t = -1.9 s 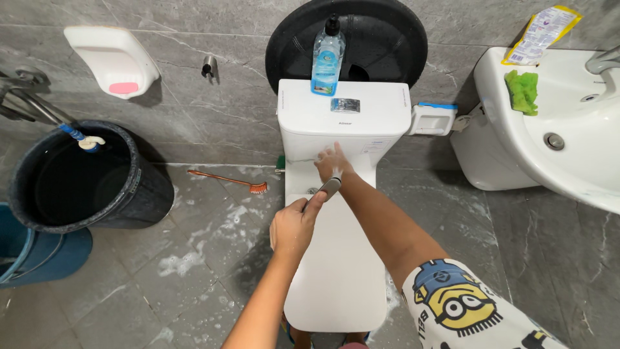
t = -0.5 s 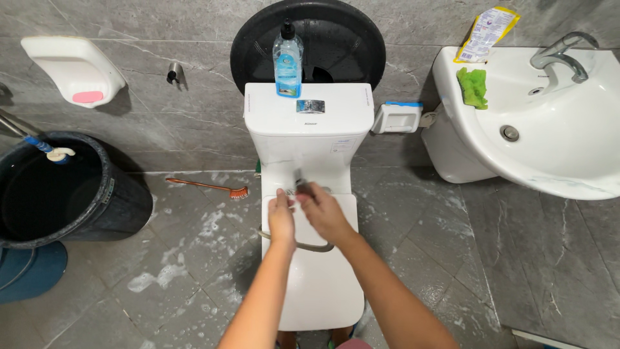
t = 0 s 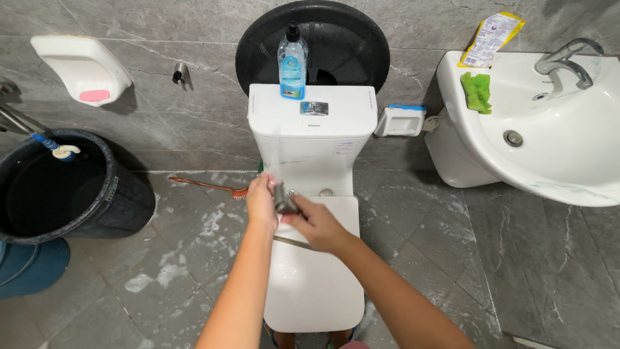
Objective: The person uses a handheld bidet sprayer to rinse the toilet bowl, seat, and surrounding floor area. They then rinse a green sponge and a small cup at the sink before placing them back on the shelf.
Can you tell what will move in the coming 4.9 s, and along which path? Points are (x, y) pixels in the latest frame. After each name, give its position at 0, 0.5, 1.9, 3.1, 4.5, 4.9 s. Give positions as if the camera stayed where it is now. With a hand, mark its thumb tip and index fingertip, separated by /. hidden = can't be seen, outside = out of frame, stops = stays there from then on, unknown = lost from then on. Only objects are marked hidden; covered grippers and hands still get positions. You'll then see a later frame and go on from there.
metal handheld bidet sprayer: (285, 202) (330, 190) (387, 138) (266, 149) (309, 136) (342, 133)
clear bottle of blue soap with black pump: (292, 65) (292, 65) (299, 64) (232, 131) (258, 101) (278, 77)
left hand: (263, 174)/(271, 176) (266, 178)/(269, 154) (305, 74)/(277, 56) (242, 136)/(212, 126) (270, 105)/(229, 86) (291, 84)/(252, 65)
right hand: (285, 219)/(286, 212) (323, 197)/(318, 196) (393, 138)/(372, 145) (263, 154)/(258, 159) (302, 141)/(300, 145) (336, 139)/(332, 142)

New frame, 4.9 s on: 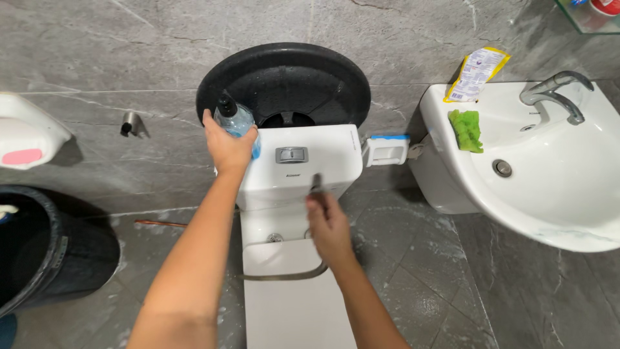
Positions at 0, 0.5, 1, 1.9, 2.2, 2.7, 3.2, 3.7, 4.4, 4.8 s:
metal handheld bidet sprayer: (317, 193) (340, 220) (365, 257) (329, 346) outside outside outside outside outside outside
left hand: (254, 127)/(204, 109) (278, 160)/(241, 141) (246, 214)/(249, 186) (232, 330)/(231, 323) outside outside outside (283, 322)/(284, 325) outside (324, 348)/(328, 338)
right hand: (310, 203)/(306, 201) (333, 228)/(326, 229) (369, 261)/(350, 261) (330, 348)/(317, 346) outside outside outside outside outside outside

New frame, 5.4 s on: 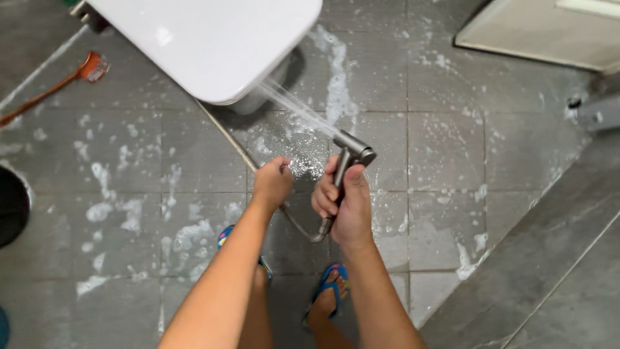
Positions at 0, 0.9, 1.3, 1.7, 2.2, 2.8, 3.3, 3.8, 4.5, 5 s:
metal handheld bidet sprayer: (346, 160) (197, 179) (167, 190) (215, 191) (281, 206) (241, 217) (276, 239) (279, 258) outside hidden
white toilet lid: (213, 39) (213, 39) (213, 39) (213, 39) (213, 39) (213, 39) (213, 39) (242, 29) outside outside
left hand: (285, 168)/(287, 161) (237, 182)/(240, 178) (237, 183)/(241, 181) (235, 184)/(232, 176) (244, 184)/(247, 178) (243, 200)/(250, 195) (271, 149)/(268, 149) (240, 137)/(244, 144) outside outside
right hand: (364, 168)/(330, 172) (192, 198)/(206, 183) (170, 212)/(185, 191) (216, 212)/(224, 194) (275, 221)/(282, 211) (234, 239)/(251, 226) (281, 266)/(290, 236) (285, 289)/(289, 260) outside unknown

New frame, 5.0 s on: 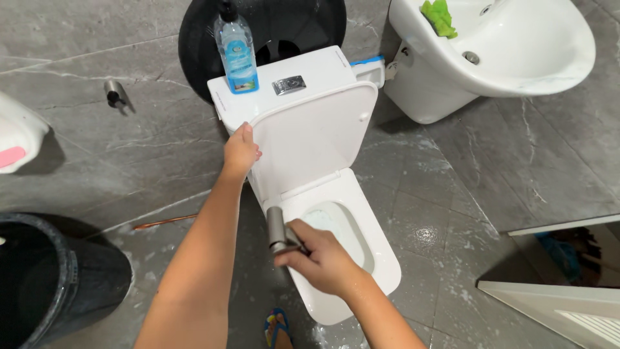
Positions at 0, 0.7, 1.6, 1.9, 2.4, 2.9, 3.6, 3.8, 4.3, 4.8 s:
metal handheld bidet sprayer: (283, 238) (382, 176) (430, 143) (374, 148) (419, 146) (336, 162) (385, 205) (360, 221) (401, 233) (370, 242)
white toilet lid: (308, 141) (333, 147) (339, 149) (331, 152) (319, 140) (311, 137) stops
left hand: (249, 128)/(251, 126) (320, 140)/(323, 131) (327, 141)/(328, 132) (329, 141)/(325, 133) (294, 122)/(291, 118) (260, 135)/(258, 134) (271, 148)/(258, 147) (276, 157)/(264, 149) (280, 188)/(282, 184) (275, 218)/(278, 205)
right hand: (275, 261)/(284, 246) (390, 177)/(365, 188) (449, 139)/(415, 152) (387, 148)/(366, 165) (431, 144)/(403, 155) (351, 162)/(326, 176) (392, 202)/(373, 211) (366, 224)/(352, 235) (403, 233)/(383, 241) (371, 247)/(355, 258)

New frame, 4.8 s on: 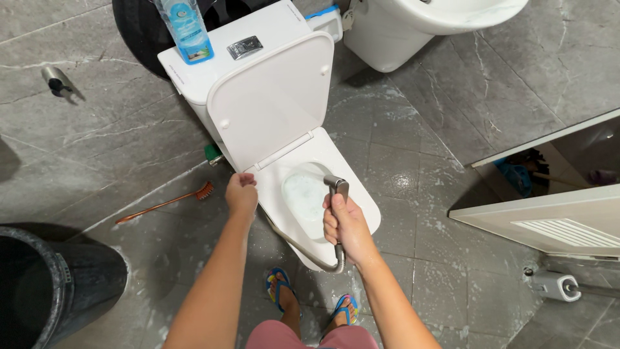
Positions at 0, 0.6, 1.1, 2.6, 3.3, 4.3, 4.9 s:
metal handheld bidet sprayer: (336, 192) (269, 198) (257, 175) (317, 190) (365, 156) (376, 108) (359, 101)
left hand: (251, 191)/(252, 177) (250, 151)/(248, 142) (233, 192)/(232, 174) (254, 223)/(255, 214) (371, 161)/(358, 177) (384, 110)/(360, 133) (367, 101)/(351, 122)
right hand: (337, 196)/(325, 209) (264, 212)/(269, 214) (253, 195)/(260, 185) (320, 189)/(309, 202) (395, 143)/(363, 145) (357, 90)/(350, 88) (373, 92)/(355, 95)

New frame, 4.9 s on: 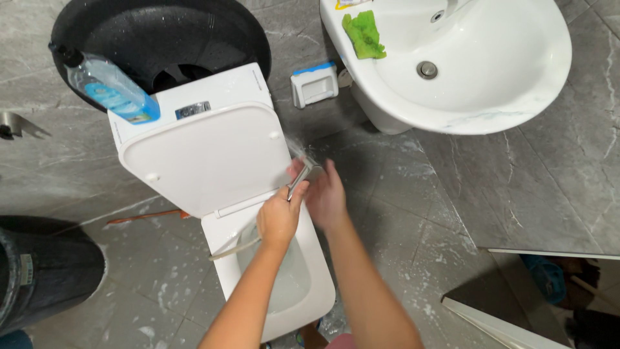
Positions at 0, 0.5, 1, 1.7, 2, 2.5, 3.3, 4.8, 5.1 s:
metal handheld bidet sprayer: (301, 177) (320, 163) (318, 147) (346, 186) (346, 231) (285, 275) outside outside outside
white toilet seat: (271, 267) (271, 267) (271, 267) (271, 267) (271, 267) (271, 267) (292, 226) (270, 241) (270, 243)
left hand: (305, 184)/(293, 196) (273, 184)/(276, 195) (252, 131)/(262, 103) (261, 143)/(274, 108) (272, 229)/(271, 211) (267, 308)/(270, 324) (287, 301)/(291, 297) (243, 288)/(239, 288) (243, 290)/(242, 288)
right hand: (326, 164)/(306, 164) (331, 160)/(310, 161) (323, 147)/(306, 151) (353, 185)/(338, 188) (350, 229)/(338, 230) (285, 278)/(278, 274) outside outside outside

